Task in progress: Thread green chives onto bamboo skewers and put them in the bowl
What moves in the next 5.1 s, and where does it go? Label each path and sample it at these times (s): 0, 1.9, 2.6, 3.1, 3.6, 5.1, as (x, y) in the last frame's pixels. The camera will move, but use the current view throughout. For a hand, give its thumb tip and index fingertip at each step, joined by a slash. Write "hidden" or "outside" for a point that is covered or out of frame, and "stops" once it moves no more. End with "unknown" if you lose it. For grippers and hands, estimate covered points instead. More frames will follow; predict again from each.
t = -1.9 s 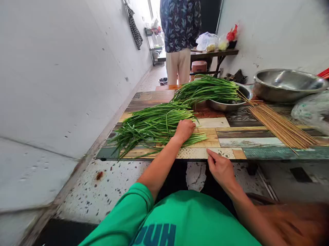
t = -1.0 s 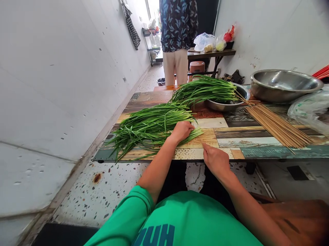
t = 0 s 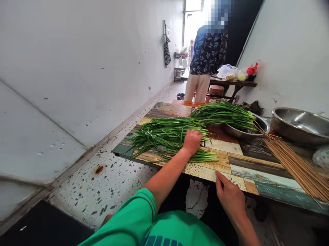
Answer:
left hand: (201, 139)/(201, 140) (212, 146)/(212, 148) (213, 147)/(214, 147) (203, 144)/(205, 145) (204, 146)/(205, 146) (204, 146)/(207, 148)

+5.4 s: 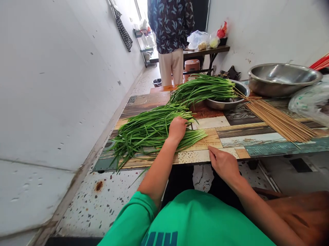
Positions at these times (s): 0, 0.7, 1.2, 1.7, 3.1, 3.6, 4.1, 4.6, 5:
left hand: (186, 124)/(188, 124) (188, 123)/(189, 123) (193, 126)/(195, 125) (191, 127)/(195, 126) (191, 127)/(195, 126) (190, 127)/(196, 127) (185, 124)/(186, 124) (190, 125)/(191, 126) (191, 127)/(194, 126)

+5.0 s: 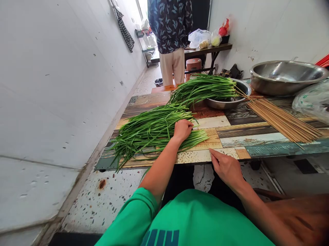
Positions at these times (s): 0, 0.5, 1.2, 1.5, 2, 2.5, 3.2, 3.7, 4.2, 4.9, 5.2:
left hand: (191, 127)/(194, 126) (191, 127)/(194, 126) (191, 127)/(194, 126) (192, 127)/(195, 127) (192, 126)/(195, 126) (192, 128)/(197, 129) (184, 125)/(186, 126) (190, 126)/(192, 129) (177, 120)/(175, 117) (163, 134)/(156, 117) (153, 131)/(152, 120)

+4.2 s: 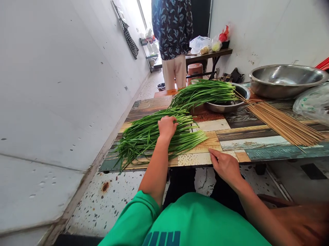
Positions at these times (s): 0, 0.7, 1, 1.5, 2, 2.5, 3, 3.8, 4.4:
left hand: (177, 123)/(176, 120) (164, 137)/(157, 121) (154, 134)/(154, 123) (162, 129)/(162, 116) (171, 127)/(167, 107) (167, 127)/(170, 126) (184, 121)/(185, 122) (195, 126)/(195, 128) (195, 129)/(196, 129)

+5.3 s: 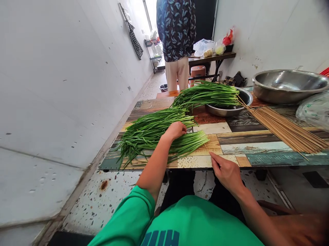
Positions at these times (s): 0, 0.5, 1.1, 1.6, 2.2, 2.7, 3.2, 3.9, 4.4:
left hand: (184, 132)/(186, 133) (190, 130)/(190, 131) (185, 131)/(187, 130) (194, 128)/(197, 128) (195, 130)/(196, 131) (194, 130)/(197, 131) (194, 130)/(196, 131) (194, 129)/(196, 130) (193, 132)/(194, 134)
right hand: (213, 159)/(208, 153) (216, 157)/(212, 149) (216, 158)/(214, 150) (215, 159)/(211, 153) stops

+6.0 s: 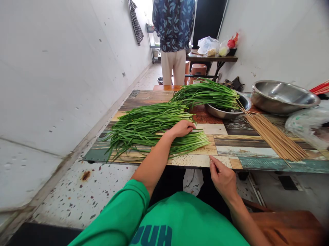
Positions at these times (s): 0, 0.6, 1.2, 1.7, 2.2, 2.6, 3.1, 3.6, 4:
left hand: (191, 129)/(196, 130) (192, 130)/(197, 130) (198, 127)/(194, 132) (200, 130)/(198, 135) (198, 130)/(194, 136) (183, 121)/(184, 120) (191, 125)/(192, 128) (192, 128)/(193, 128) (193, 129)/(194, 128)
right hand: (212, 163)/(209, 155) (212, 163)/(209, 156) (212, 162)/(209, 154) (210, 160)/(207, 153) (209, 157)/(205, 150) stops

